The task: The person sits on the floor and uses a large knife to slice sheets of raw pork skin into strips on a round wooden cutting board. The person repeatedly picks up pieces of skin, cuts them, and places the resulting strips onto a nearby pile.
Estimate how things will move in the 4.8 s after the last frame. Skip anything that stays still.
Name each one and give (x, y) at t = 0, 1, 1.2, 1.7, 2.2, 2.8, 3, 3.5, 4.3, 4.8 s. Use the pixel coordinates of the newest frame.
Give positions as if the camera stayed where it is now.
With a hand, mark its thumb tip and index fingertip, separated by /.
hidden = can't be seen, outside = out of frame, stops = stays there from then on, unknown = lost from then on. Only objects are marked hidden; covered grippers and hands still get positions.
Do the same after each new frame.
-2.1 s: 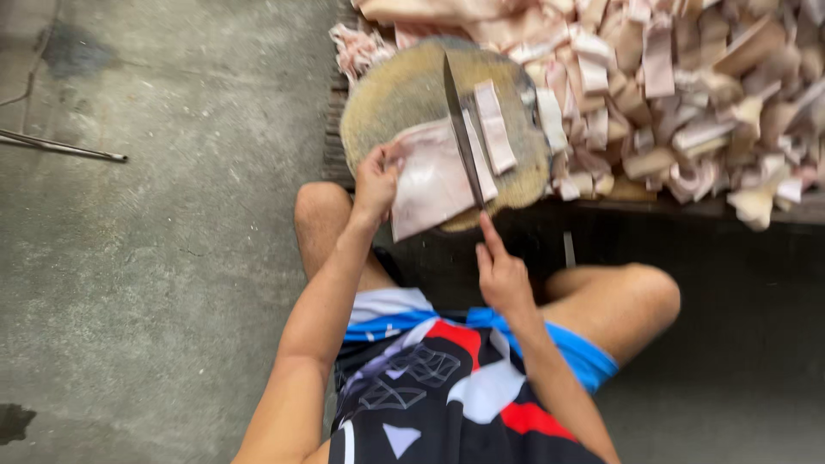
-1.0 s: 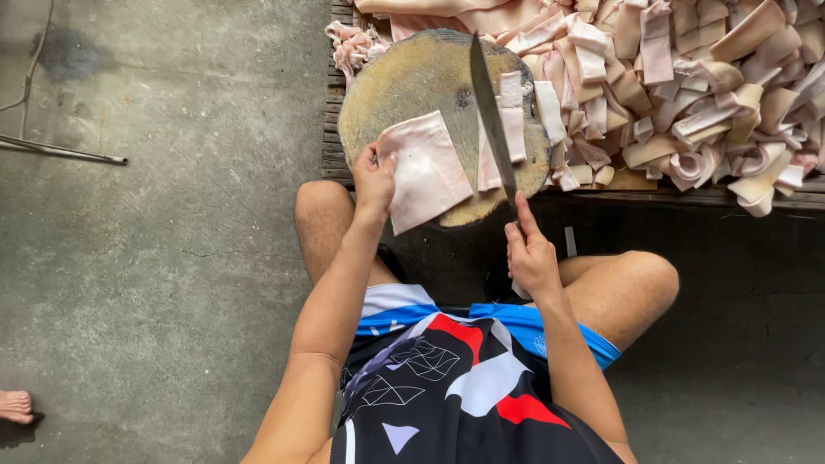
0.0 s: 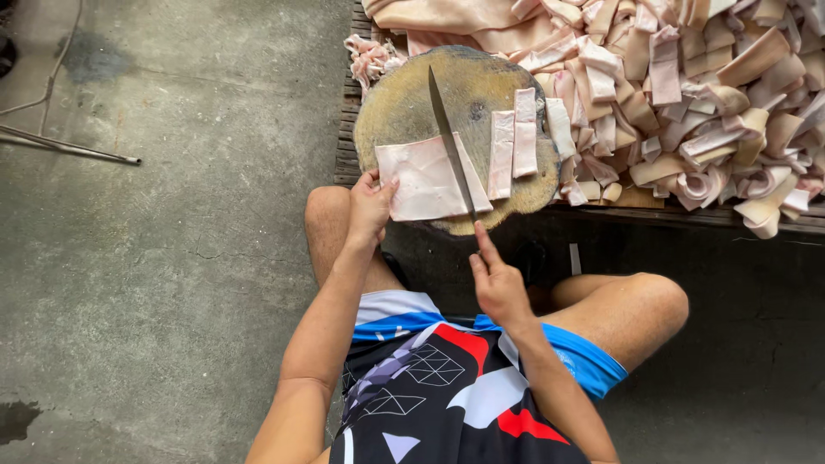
large machete-like knife: (454, 152) (468, 124) (716, 143) (495, 145) (501, 149) (494, 102) (752, 239) (501, 124) (499, 114) (497, 105)
rectangular piece of pork skin: (425, 178) (421, 173) (423, 175) (416, 181) (457, 191) (449, 183) (449, 181) (444, 182) stops
strip of pork skin: (525, 133) (525, 133) (525, 133) (536, 138) (547, 133) stops
strip of pork skin: (500, 155) (500, 155) (500, 155) (523, 149) stops
strip of pork skin: hidden (463, 166) (463, 166) (513, 157) (506, 153) stops
left hand: (397, 178)/(391, 168) (393, 183)/(387, 161) (395, 184)/(389, 163) (388, 183)/(381, 172) (432, 184)/(428, 173) (417, 183)/(416, 185) (415, 180)/(415, 182) (417, 178)/(417, 177) (420, 184)/(420, 185) (408, 184)/(410, 189)
right hand: (475, 252)/(482, 216) (501, 252)/(508, 208) (544, 275)/(572, 241) (506, 246)/(519, 213) (505, 252)/(520, 217) (514, 256)/(530, 210) (545, 269)/(577, 238) (509, 246)/(522, 209) (473, 269)/(482, 236) (518, 270)/(539, 225)

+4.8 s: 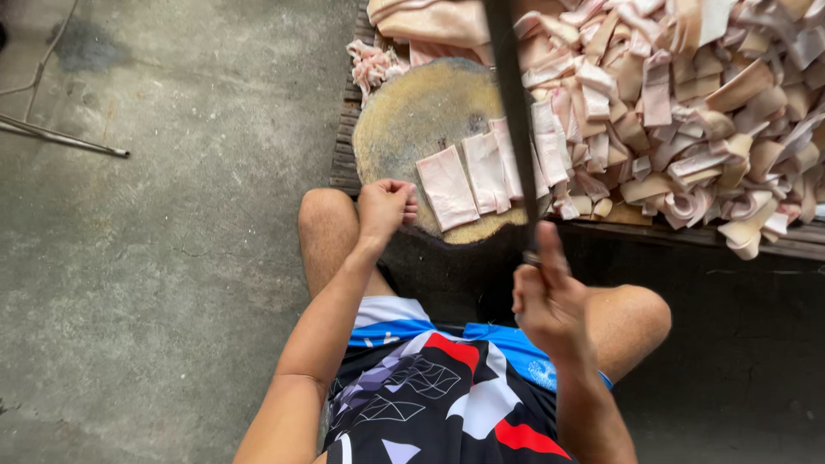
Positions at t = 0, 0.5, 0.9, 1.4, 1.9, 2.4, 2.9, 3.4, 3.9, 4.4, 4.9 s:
large machete-like knife: (514, 110) (463, 169) (494, 167) (491, 255) (474, 166) (540, 206) (618, 210) (614, 193) (607, 178) (648, 206) (766, 176)
rectangular piece of pork skin: (447, 188) (447, 188) (459, 181) (458, 189) (465, 194) (476, 197) (451, 240) (475, 235) (477, 214) (452, 207) (641, 110)
left hand: (413, 182)/(414, 187) (406, 192)/(406, 188) (453, 188)/(430, 146) (449, 189)/(432, 149) (459, 193)/(446, 152) (473, 179)/(468, 176) (521, 225)/(550, 192) (479, 237)/(541, 210) (507, 235)/(522, 227) (454, 200)/(462, 171) (675, 92)/(645, 86)
right hand: (524, 274)/(549, 230) (490, 268)/(494, 236) (501, 280)/(515, 244) (535, 390)/(539, 341) (496, 283)/(505, 246) (538, 331)/(555, 295) (578, 310)/(605, 283) (616, 283)/(632, 259) (617, 255)/(623, 242) (637, 278)/(647, 269) (747, 259)/(756, 248)

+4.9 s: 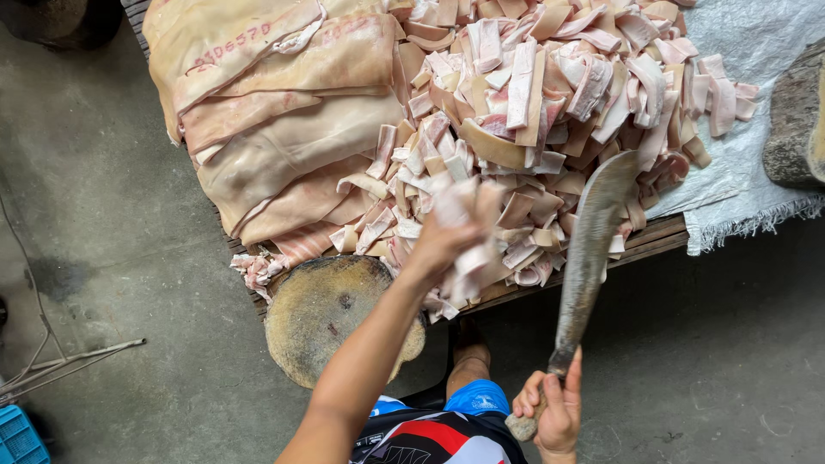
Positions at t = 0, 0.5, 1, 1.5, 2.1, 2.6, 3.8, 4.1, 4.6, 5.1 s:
large machete-like knife: (588, 258) (633, 198) (502, 226) (400, 200) (405, 198) (423, 200) (450, 239) (446, 232) (468, 226) (480, 222)
long sheet of pork skin with red stamp: (304, 241) (304, 241) (304, 241) (304, 241) (333, 212) (329, 200) (274, 227) (253, 262) (233, 463) (355, 291)
left hand: (479, 237)/(467, 203) (520, 175)/(523, 163) (286, 221)/(284, 214) (323, 225)/(321, 218) (336, 218)/(330, 211) (326, 201)/(324, 189) (223, 281)/(257, 266) (137, 374)/(174, 353) outside/(232, 408) (253, 411)/(276, 373)
right hand: (552, 376)/(576, 340) (583, 293)/(615, 272) (498, 344)/(517, 306) (410, 283)/(415, 266) (410, 279)/(418, 258) (422, 288)/(432, 267) (445, 349)/(462, 316) (445, 337)/(458, 305) (468, 326)/(477, 293) (471, 355)/(481, 320)

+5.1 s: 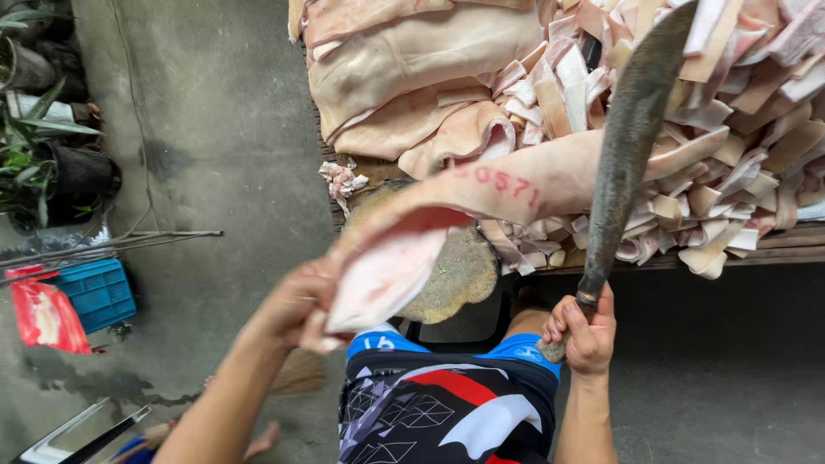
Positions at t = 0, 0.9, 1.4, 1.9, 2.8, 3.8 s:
large machete-like knife: (627, 155) (638, 200) (540, 214) (495, 208) (430, 220) (442, 191)
long sheet of pork skin with red stamp: (483, 187) (486, 215) (484, 196) (470, 202) (426, 233) (418, 226)
left hand: (329, 300)/(357, 271) (529, 175)/(529, 157) (384, 239)/(337, 230) (388, 248)/(389, 239) (336, 255)/(337, 243) (334, 261)/(330, 241)
right hand: (570, 306)/(592, 269) (572, 330)/(593, 301) (540, 311)/(550, 279) (516, 294)/(524, 259) (461, 300)/(459, 279) (474, 282)/(479, 251)

